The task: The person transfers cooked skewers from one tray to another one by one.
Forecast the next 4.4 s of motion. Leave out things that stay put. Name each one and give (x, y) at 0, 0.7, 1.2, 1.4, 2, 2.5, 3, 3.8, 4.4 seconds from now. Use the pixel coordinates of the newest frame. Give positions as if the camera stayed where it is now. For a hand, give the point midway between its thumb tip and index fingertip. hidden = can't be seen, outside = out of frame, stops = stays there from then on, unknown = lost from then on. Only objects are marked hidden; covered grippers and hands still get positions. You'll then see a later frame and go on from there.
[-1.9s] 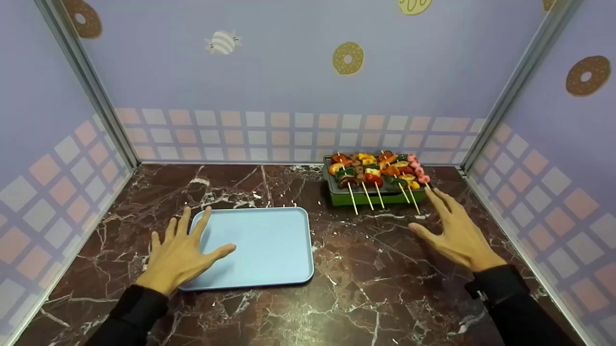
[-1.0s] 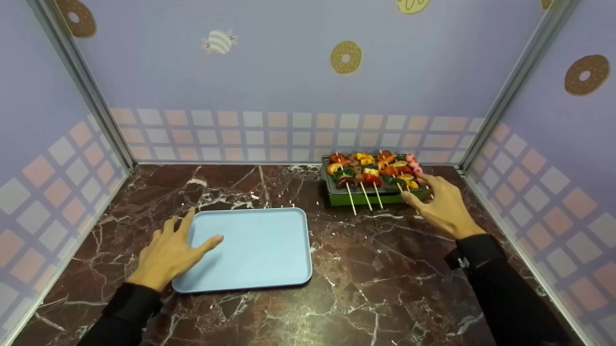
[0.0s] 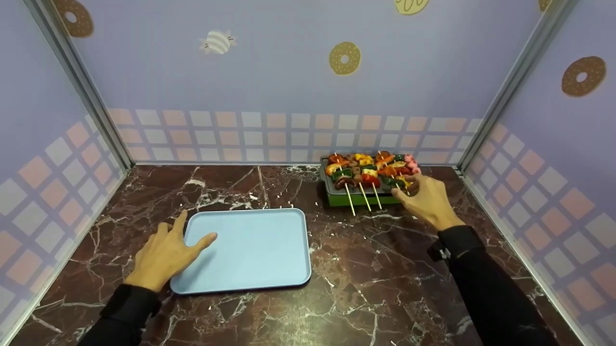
shrimp and green pepper skewer: (388, 170) (388, 170) (388, 170) (388, 170) (386, 172) (387, 172) (389, 169) (383, 164) (360, 170)
left hand: (195, 217) (195, 222) (189, 227) (189, 230) (182, 231) stops
right hand: (396, 180) (395, 187) (394, 187) (394, 188) (395, 190) (394, 191) (392, 189) (386, 189) (363, 198)

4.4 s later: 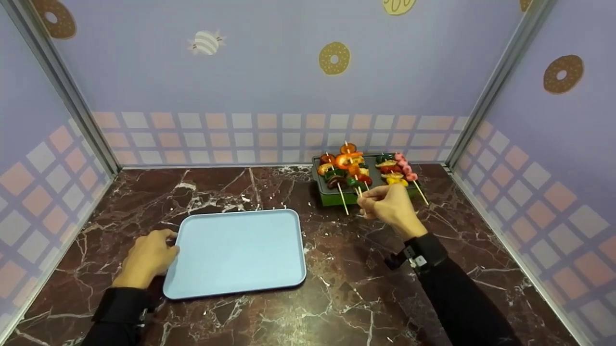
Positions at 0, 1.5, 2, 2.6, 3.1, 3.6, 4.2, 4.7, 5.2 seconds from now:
shrimp and green pepper skewer: (352, 169) (276, 209) (252, 222) (231, 235) (214, 245) (202, 248) (194, 250) stops
right hand: (356, 196) (281, 242) (258, 255) (237, 267) (218, 278) (198, 284) (186, 286) (199, 282) (218, 265)

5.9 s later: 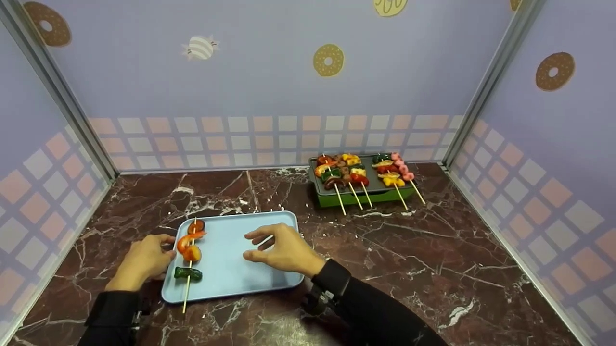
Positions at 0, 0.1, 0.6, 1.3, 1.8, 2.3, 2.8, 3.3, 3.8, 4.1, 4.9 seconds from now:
right hand: (242, 243) (246, 241) (272, 223) (317, 195) (345, 183) (374, 178) (396, 176) (410, 179) (414, 186) stops

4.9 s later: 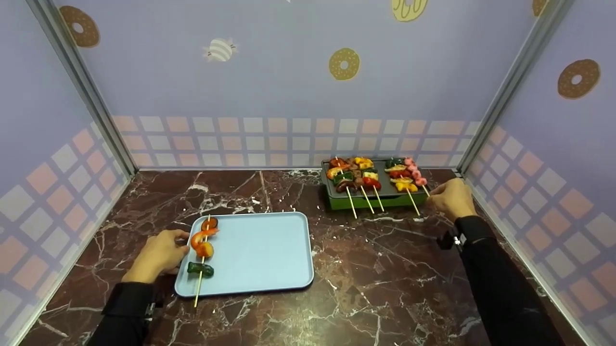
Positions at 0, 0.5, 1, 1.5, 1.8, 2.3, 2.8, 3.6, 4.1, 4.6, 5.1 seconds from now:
pink meatball skewer: (417, 176) (416, 175) (417, 172) (413, 169) (407, 167) (395, 167) (381, 168) (356, 175) (340, 183) (324, 189) (306, 198)
right hand: (425, 195) (424, 195) (425, 192) (419, 190) (412, 190) (402, 192) (385, 194) (363, 203) (347, 212) (332, 220) (314, 230)

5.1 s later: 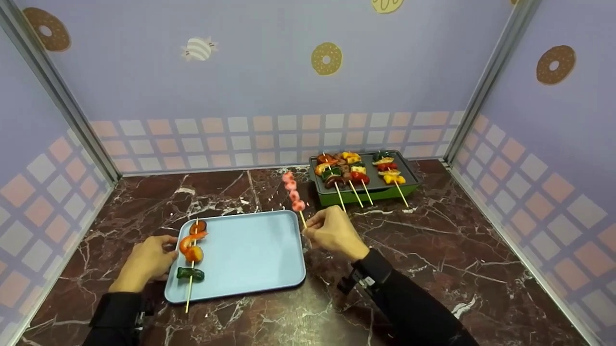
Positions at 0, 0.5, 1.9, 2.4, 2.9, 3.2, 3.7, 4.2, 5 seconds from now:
pink meatball skewer: (295, 196) (278, 209) (230, 241) (220, 247) (215, 248) stops
right hand: (304, 227) (287, 239) (242, 272) (227, 281) (209, 286) (206, 286) (214, 278) (225, 267) (243, 247)

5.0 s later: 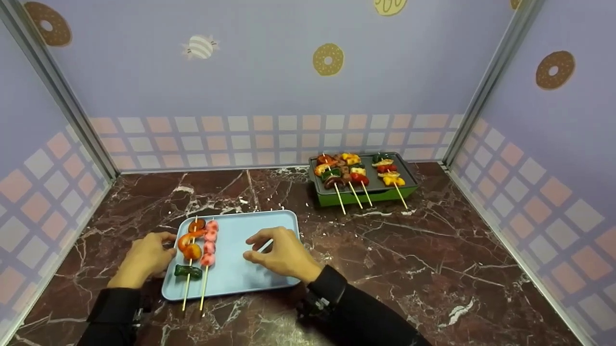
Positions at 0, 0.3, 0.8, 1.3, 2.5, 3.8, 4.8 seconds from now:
right hand: (242, 246) (256, 234) (275, 220) (297, 205) (336, 191) stops

